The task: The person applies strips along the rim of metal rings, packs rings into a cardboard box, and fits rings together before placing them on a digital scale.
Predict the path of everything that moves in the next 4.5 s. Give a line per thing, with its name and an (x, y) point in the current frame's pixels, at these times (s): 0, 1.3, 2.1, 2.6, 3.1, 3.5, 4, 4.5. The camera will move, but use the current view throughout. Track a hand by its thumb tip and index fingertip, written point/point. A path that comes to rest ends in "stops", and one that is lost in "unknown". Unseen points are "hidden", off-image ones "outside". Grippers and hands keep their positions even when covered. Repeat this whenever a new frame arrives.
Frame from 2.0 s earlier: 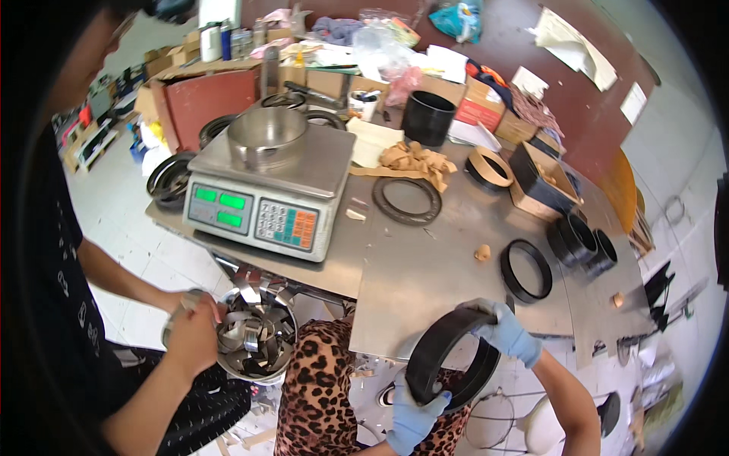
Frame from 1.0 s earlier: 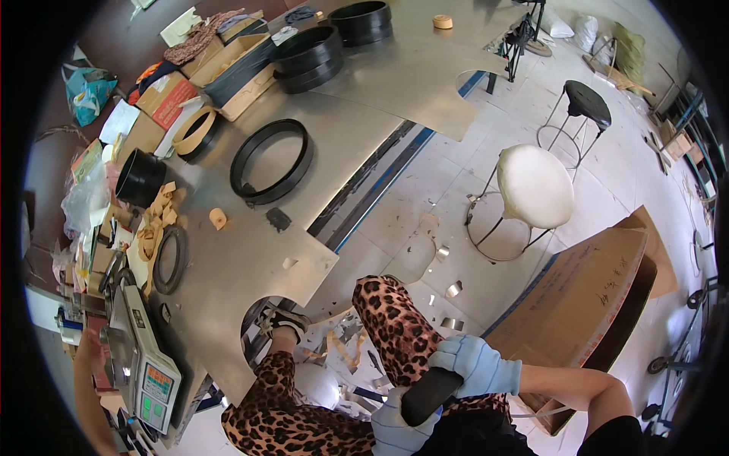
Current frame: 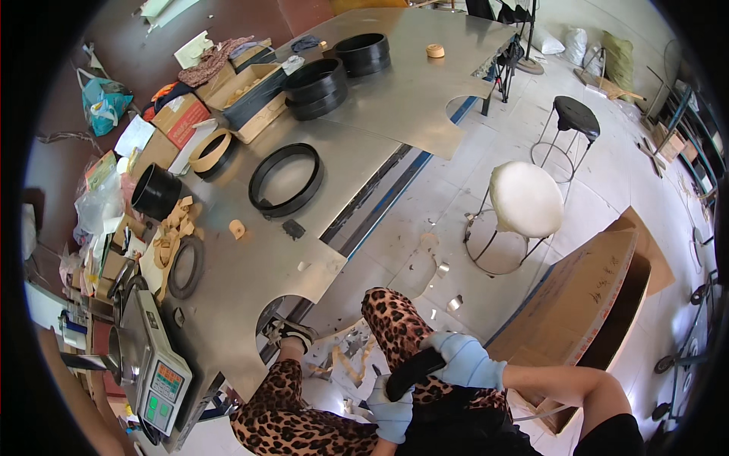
wide black ring: (415, 373) (268, 309) (238, 291) (226, 270) (238, 263) (229, 245) (226, 214) (226, 214)
left hand: (413, 384)/(399, 379) (268, 341)/(269, 333) (218, 314)/(228, 309) (213, 309)/(221, 304) (226, 309)/(238, 306) (231, 275)/(245, 272) (232, 256)/(232, 245) (435, 289)/(416, 258)
right hand: (435, 370)/(431, 348) (283, 285)/(295, 277) (258, 284)/(267, 289) (243, 266)/(250, 267) (258, 259)/(267, 256) (255, 255)/(264, 229) (454, 362)/(456, 340) (563, 330)/(566, 334)

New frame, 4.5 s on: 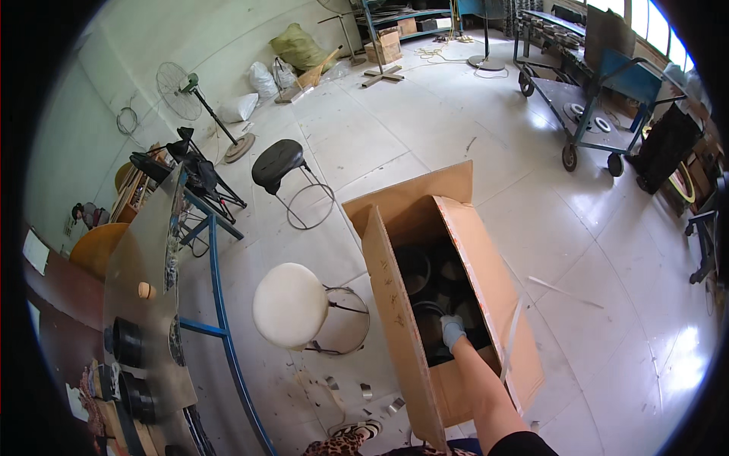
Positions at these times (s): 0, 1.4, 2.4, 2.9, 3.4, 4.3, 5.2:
narrow black ring: (428, 324) (239, 328) (173, 440) stops
left hand: outside outside outside outside outside (243, 455)/(219, 450) outside
right hand: (445, 316)/(453, 310) (282, 381)/(258, 370) (200, 453)/(191, 450) outside unknown

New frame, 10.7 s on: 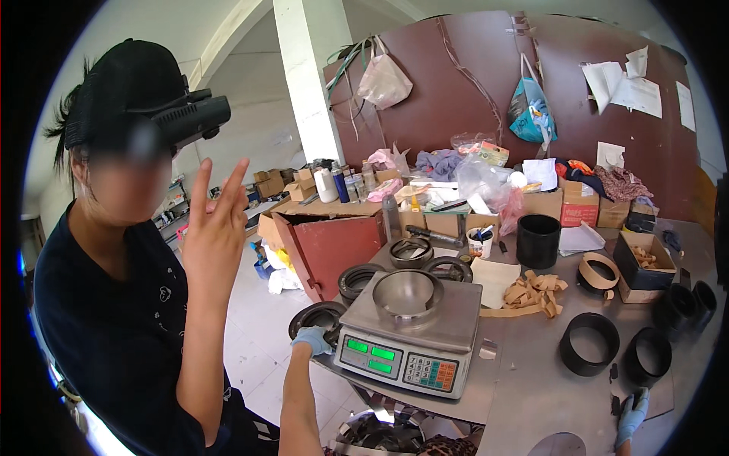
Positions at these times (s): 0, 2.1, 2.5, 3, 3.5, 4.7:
flat dark gray rings: (448, 271) (448, 271) (448, 271) (448, 271) (448, 271) (447, 254)
left hand: (333, 351)/(325, 336) (461, 257)/(458, 246) (591, 399)/(598, 373) (560, 331)/(549, 311) (474, 291)/(461, 286) (464, 273)/(459, 267)
right hand: (633, 400)/(645, 389) (625, 398)/(630, 394) (623, 398)/(630, 391) (621, 395)/(630, 388) (629, 396)/(631, 399) (622, 413)/(637, 407)

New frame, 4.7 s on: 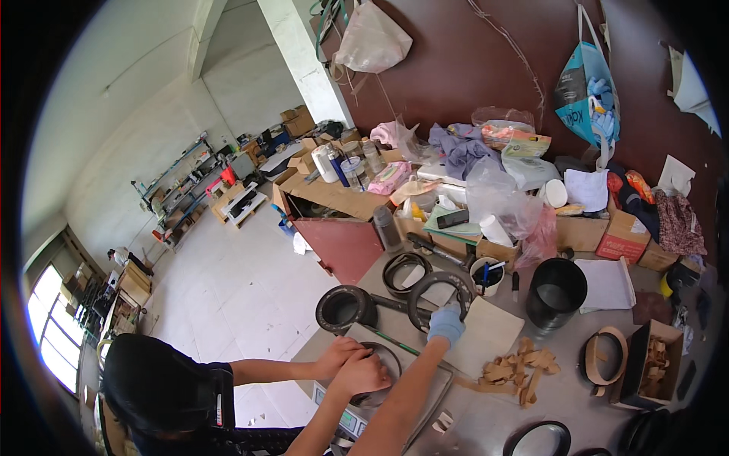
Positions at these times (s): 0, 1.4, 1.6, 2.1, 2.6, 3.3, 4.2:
flat dark gray rings: (440, 302) (341, 302) stops
shiny nested metal rings: (407, 275) (408, 273) (405, 272) (409, 276) (461, 315) outside outside
left hand: (458, 320)/(456, 309) (426, 297)/(412, 282) (419, 297)/(410, 283) (416, 298)/(411, 283) (451, 349)/(452, 331) outside outside
right hand: outside outside outside outside outside outside (552, 451)/(551, 449)

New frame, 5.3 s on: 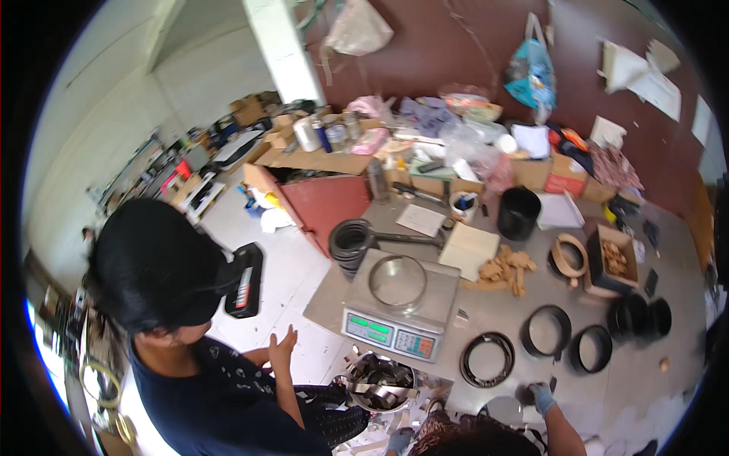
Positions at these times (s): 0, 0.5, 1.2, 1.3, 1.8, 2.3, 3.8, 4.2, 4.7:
wide black ring: (547, 332) (547, 332) (547, 332) (547, 332) (542, 334) (542, 339) (421, 288) (424, 286) (443, 276)
left hand: (413, 431)/(411, 429) (413, 422)/(410, 419) (449, 374)/(436, 368) (444, 375)/(433, 367) (416, 405)/(409, 400) (402, 422)/(399, 421) (381, 432)/(382, 434) (381, 429)/(383, 431) (379, 425)/(379, 428)
right hand: (528, 384)/(528, 384) (507, 390)/(509, 391) (523, 365)/(524, 370) (535, 359)/(534, 366) (553, 355)/(559, 356) (554, 356)/(561, 354) (454, 278)/(470, 279) (449, 285)/(467, 281) (470, 285)/(475, 287)

